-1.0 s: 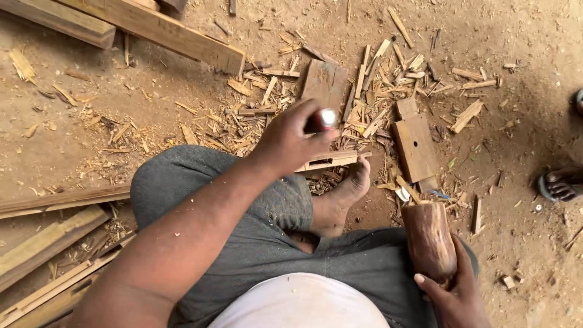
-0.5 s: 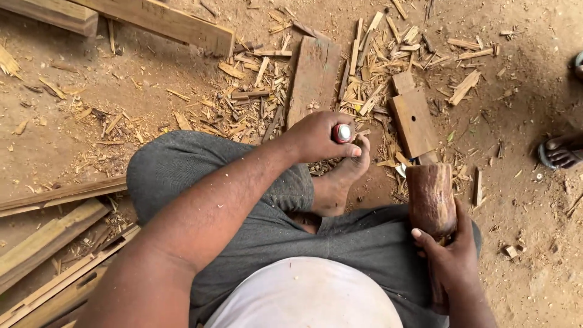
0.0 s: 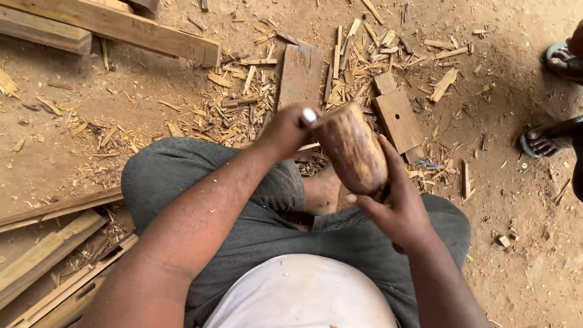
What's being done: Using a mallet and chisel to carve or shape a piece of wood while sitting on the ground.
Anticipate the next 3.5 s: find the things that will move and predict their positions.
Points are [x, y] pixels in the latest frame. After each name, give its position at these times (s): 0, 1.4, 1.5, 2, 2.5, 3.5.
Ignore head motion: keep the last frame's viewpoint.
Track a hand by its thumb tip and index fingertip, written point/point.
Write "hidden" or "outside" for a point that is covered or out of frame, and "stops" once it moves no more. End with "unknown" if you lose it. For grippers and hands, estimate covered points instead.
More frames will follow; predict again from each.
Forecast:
chisel with red-capped dark handle: [302, 123] [347, 154] [351, 150] [345, 148] stops
wooden mallet: [362, 169] [353, 197] stops
left hand: [322, 128]/[315, 126] [374, 158]/[379, 135] [373, 156]/[376, 136] [374, 154]/[376, 130] [370, 149]/[368, 136] [369, 149]/[370, 128]
right hand: [351, 196]/[395, 138] [476, 91]/[416, 99] [437, 90]/[392, 104] [435, 85]/[403, 100] [366, 105]/[357, 116] [412, 88]/[383, 102]

